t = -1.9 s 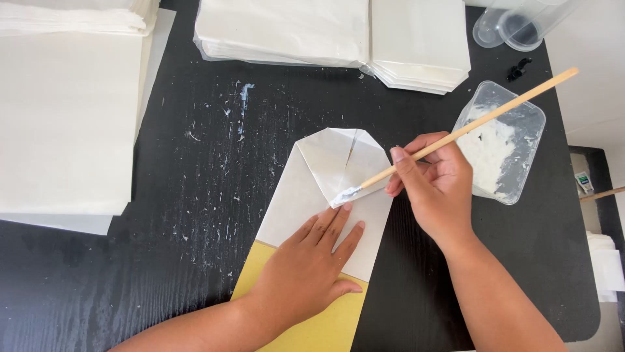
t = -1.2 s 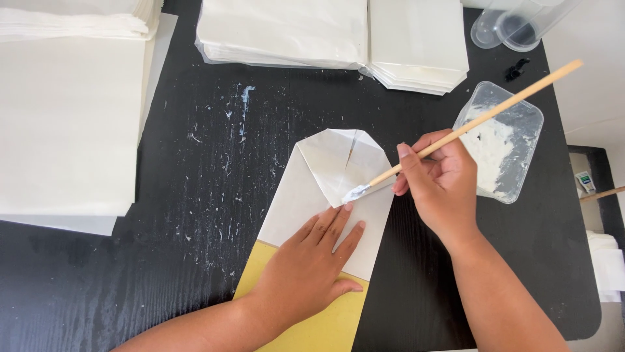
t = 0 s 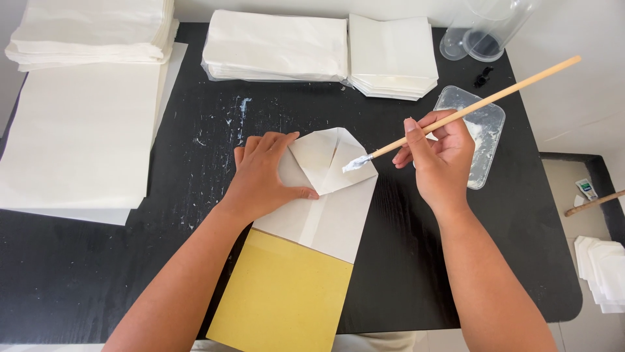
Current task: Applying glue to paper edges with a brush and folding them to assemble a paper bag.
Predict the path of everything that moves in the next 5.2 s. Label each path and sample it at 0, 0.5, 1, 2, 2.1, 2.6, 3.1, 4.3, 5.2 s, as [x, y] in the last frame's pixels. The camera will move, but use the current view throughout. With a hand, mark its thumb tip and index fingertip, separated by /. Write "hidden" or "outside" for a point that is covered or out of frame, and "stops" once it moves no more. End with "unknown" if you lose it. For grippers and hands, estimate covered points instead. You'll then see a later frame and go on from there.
wooden glue brush: [462, 113] [461, 113] [460, 124] [419, 145] [418, 145] [422, 141] [409, 133] [413, 132] [416, 137]
white paper bag with yellow insert: [305, 241] [303, 252] [315, 234] stops
left hand: [318, 197]/[298, 136] [312, 209]/[303, 150] [312, 187]/[288, 144] [297, 183]/[305, 167] stops
right hand: [411, 123]/[417, 128] [412, 123]/[419, 126] [412, 123]/[420, 124] [375, 162]/[380, 150] [372, 162]/[378, 150] [373, 159]/[379, 145] [374, 144]/[381, 142] [375, 141]/[384, 138] [380, 153]/[388, 139]

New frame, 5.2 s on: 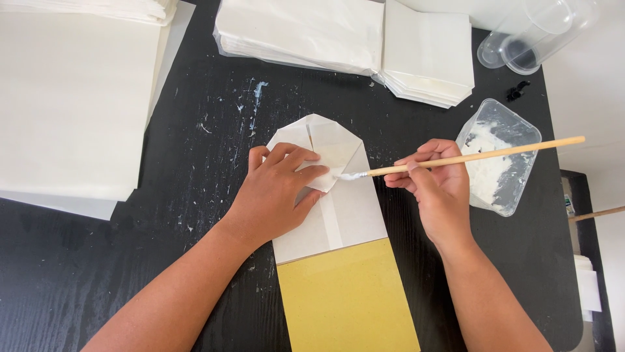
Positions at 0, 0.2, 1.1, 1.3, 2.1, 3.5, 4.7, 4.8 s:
wooden glue brush: [462, 158] [479, 159] [481, 156] [514, 154] [558, 138] [545, 132] stops
left hand: [316, 192]/[323, 174] [315, 193]/[323, 175] [316, 192]/[322, 174] [312, 193]/[321, 174] [311, 193]/[318, 173] [304, 190]/[309, 171] [301, 164]/[300, 139] [301, 163]/[304, 139]
right hand: [411, 167]/[422, 153] [424, 162]/[437, 150] [419, 156]/[431, 148] [463, 146]/[478, 134] [539, 128]/[554, 114] [342, 190]/[338, 164] [323, 166]/[327, 140] [322, 166]/[326, 140]

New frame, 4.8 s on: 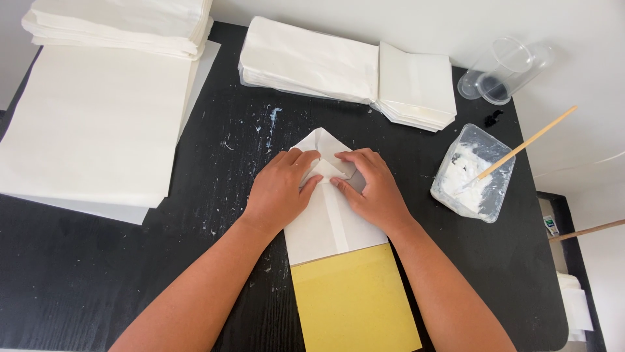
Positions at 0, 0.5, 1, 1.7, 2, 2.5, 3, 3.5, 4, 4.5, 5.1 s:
left hand: [316, 177]/[318, 157] [322, 182]/[323, 157] [319, 183]/[324, 159] [319, 178]/[322, 172] [316, 187]/[320, 176] [305, 202]/[308, 186] [305, 206]/[308, 182] [306, 202]/[305, 183] [308, 204]/[308, 183] [303, 198]/[306, 182] [304, 195]/[302, 191]
right hand: [333, 180]/[336, 158] [328, 180]/[332, 171] [329, 185]/[332, 181] [328, 182]/[329, 163] [330, 189]/[327, 173] [322, 189]/[319, 165] [350, 189]/[353, 166] [336, 187]/[359, 141] [358, 195]/[338, 162] [342, 191]/[333, 159] [334, 203]/[333, 161]

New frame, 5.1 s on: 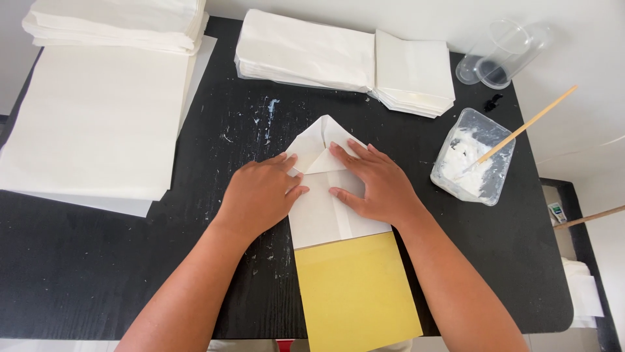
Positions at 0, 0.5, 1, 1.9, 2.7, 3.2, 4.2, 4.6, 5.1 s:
left hand: [304, 185]/[302, 181] [307, 186]/[306, 165] [317, 184]/[322, 166] [311, 184]/[318, 166] [312, 184]/[317, 166] [312, 185]/[315, 167] [304, 179]/[310, 155] [348, 197]/[343, 156] [350, 178]/[339, 140]
right hand: [334, 191]/[331, 151] [335, 183]/[336, 150] [334, 180]/[345, 142] [355, 163]/[371, 138] [340, 159]/[334, 142] [346, 162]/[343, 143] [368, 161]/[358, 150] [357, 173]/[361, 145] [360, 179]/[364, 147]

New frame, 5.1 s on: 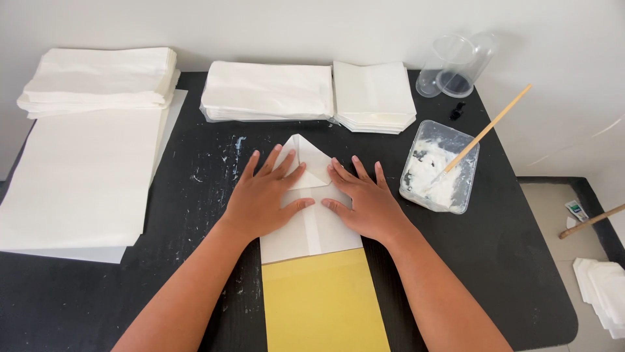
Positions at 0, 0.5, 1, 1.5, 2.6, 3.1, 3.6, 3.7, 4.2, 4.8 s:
wooden glue brush: [480, 135] [480, 135] [480, 135] [480, 135] [480, 135] [480, 135] [478, 140] [484, 139] [500, 115] [526, 121]
left hand: [314, 202]/[304, 166] [295, 192]/[293, 174] [281, 194]/[280, 185] [281, 200]/[284, 193] [274, 192]/[267, 196] [278, 193]/[284, 178] stops
right hand: [326, 202]/[329, 170] [326, 198]/[328, 169] [326, 200]/[327, 168] [314, 204]/[308, 185] [302, 199]/[301, 176] [410, 133]/[407, 143] [459, 139]/[462, 141] [468, 139]/[478, 159] [477, 131]/[466, 128] [490, 138]/[482, 137]

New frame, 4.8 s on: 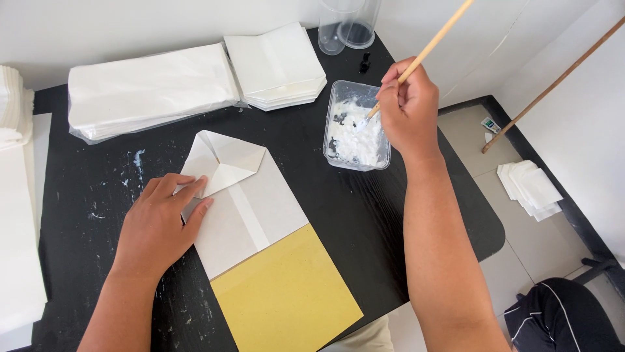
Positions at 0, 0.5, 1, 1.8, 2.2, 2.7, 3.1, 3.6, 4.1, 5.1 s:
wooden glue brush: [418, 61] [387, 60] [398, 55] [407, 50] [419, 52] [420, 55] [419, 55] [417, 60] [419, 60] [422, 55]
left hand: [205, 204]/[202, 180] [196, 193]/[200, 174] [176, 181]/[155, 151] [191, 198]/[187, 184] [191, 197]/[183, 187] [181, 194]/[176, 182] [180, 182]/[186, 176] [147, 173]/[145, 180] [162, 176]/[152, 170] [237, 219]/[214, 168]
right hand: [393, 86]/[385, 86] [362, 85]/[359, 81] [368, 81]/[364, 77] [371, 80]/[367, 72] [372, 92]/[366, 75] [374, 95]/[367, 75] [373, 94]/[367, 75] [378, 96]/[367, 77] [381, 95]/[370, 75] [385, 90]/[380, 71]

